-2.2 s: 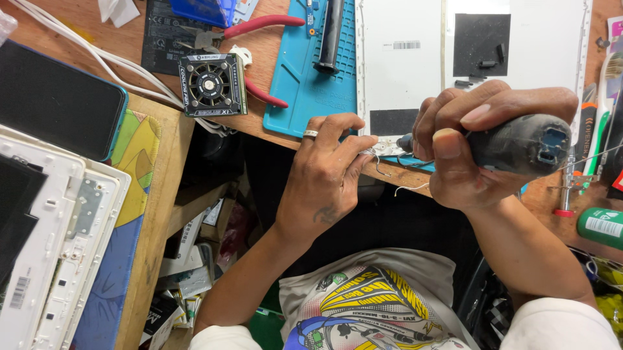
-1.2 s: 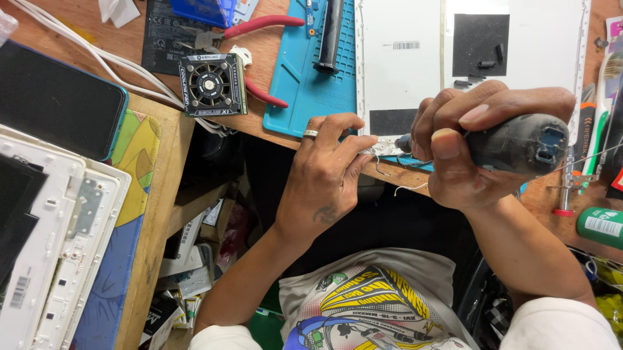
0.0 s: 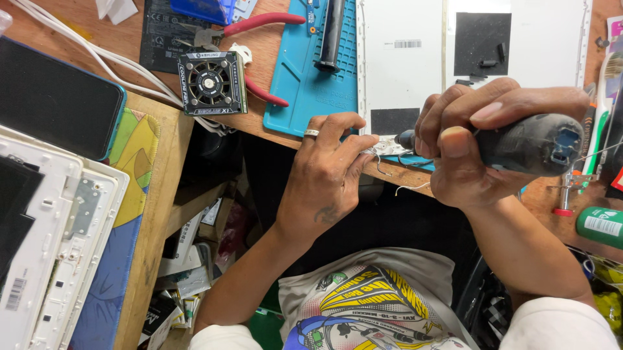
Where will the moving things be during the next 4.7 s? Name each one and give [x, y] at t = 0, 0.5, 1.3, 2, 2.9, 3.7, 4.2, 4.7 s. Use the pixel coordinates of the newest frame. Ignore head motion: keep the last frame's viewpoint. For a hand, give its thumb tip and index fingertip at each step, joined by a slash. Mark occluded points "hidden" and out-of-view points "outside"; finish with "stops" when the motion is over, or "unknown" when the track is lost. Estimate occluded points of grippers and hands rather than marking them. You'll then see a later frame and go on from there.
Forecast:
dark gray handheld rotary tool: [511, 146] [528, 139] [506, 123] [500, 125] stops
right hand: [451, 137]/[497, 110] [466, 131]/[511, 109] [441, 114]/[489, 88] [437, 116]/[483, 91] stops

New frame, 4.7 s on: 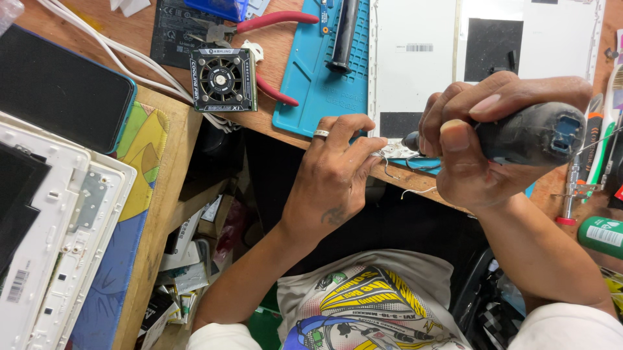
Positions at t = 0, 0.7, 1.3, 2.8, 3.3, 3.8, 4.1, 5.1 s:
dark gray handheld rotary tool: [512, 137] [513, 140] [511, 140] [509, 140] [509, 140] [530, 139] [521, 138] [513, 137]
right hand: [449, 125]/[497, 99] [450, 129]/[498, 103] [449, 128]/[497, 102] [447, 130]/[493, 104] [449, 128]/[493, 106] [465, 131]/[510, 105] [455, 128]/[503, 102] [451, 124]/[499, 101]

